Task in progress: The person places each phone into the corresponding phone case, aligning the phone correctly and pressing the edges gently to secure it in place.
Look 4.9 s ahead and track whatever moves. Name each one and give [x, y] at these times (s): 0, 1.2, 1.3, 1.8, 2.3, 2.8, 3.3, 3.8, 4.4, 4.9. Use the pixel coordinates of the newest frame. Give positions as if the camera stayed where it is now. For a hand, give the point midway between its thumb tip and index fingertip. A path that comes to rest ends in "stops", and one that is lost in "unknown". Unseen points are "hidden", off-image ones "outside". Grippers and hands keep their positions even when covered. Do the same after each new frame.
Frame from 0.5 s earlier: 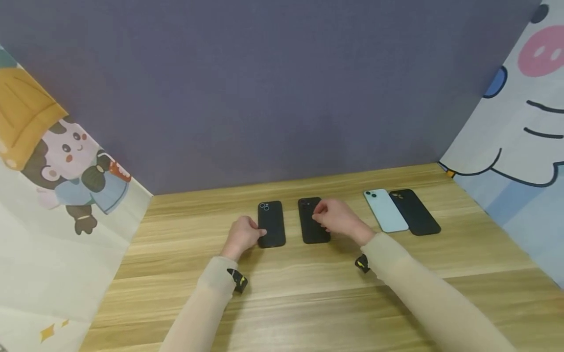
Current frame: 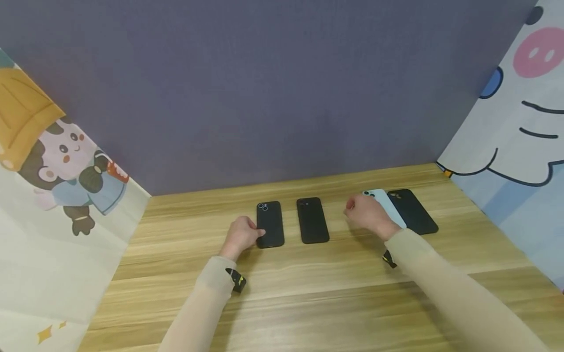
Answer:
light blue phone: [385, 208] [383, 210] [383, 210] [381, 212] [370, 215] [364, 217] [359, 218] [359, 219] [358, 217] [352, 210]
left hand: [261, 234] [261, 234] [261, 234] [261, 230] [316, 224] [353, 224] [352, 222] [356, 224] [357, 222] [351, 208]
right hand: [349, 210] [387, 212] [387, 212] [386, 211] [377, 218] [371, 222] [368, 223] [369, 224] [370, 223] [361, 220]

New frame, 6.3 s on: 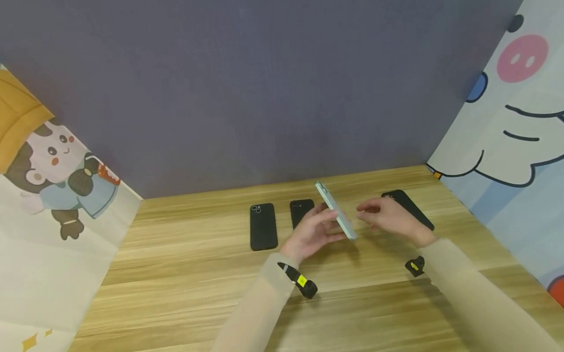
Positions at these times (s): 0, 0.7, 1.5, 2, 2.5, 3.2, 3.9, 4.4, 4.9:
black phone case: [409, 209] [406, 212] [406, 212] [389, 206] [366, 204] [344, 207] [334, 209] stops
right hand: [362, 212] [403, 205] [414, 217] [397, 217] [375, 210] [352, 213] [341, 215] stops

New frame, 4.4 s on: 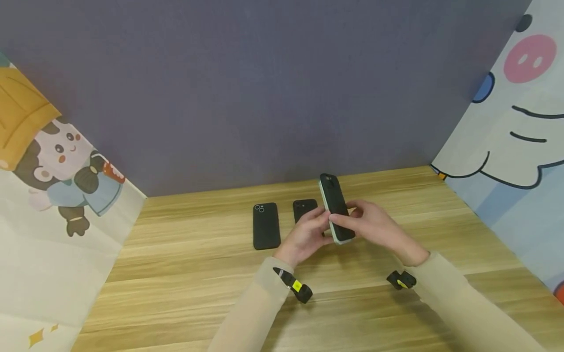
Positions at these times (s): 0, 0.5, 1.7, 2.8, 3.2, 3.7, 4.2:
light blue phone: [332, 211] [331, 210] [334, 209] [334, 212] [337, 221] stops
black phone case: [337, 207] [337, 208] [335, 209] [334, 212] [337, 221] stops
left hand: [339, 208] [336, 208] [338, 205] [336, 210] [340, 219] stops
right hand: [341, 213] [341, 212] [347, 213] [348, 219] [353, 203] [355, 200] [360, 198]

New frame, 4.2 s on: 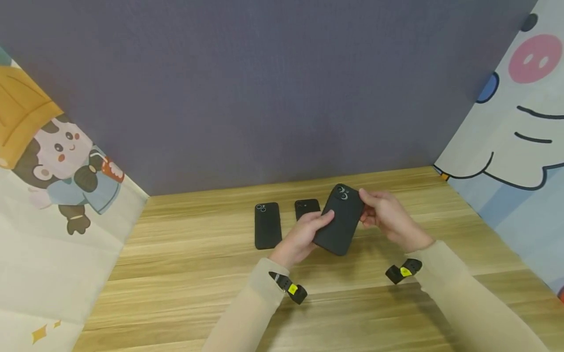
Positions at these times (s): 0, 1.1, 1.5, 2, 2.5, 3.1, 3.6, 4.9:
light blue phone: [339, 220] [346, 213] [347, 214] [348, 207] [349, 207] [349, 218] [352, 218] [346, 209]
black phone case: [339, 220] [346, 213] [347, 214] [348, 207] [349, 207] [349, 218] [352, 218] [346, 209]
left hand: [340, 219] [322, 209] [323, 208] [326, 216] [329, 222] [321, 217] [325, 226] [338, 222]
right hand: [362, 198] [366, 195] [367, 196] [374, 191] [376, 192] [370, 198] [372, 194] [357, 205]

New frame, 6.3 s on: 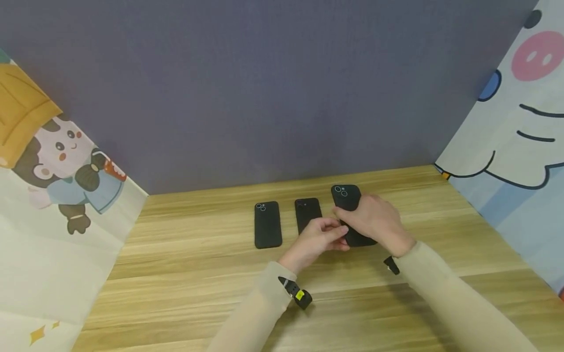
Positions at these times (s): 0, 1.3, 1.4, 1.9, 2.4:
left hand: [352, 235] [352, 232] [353, 232] [349, 228] [349, 223]

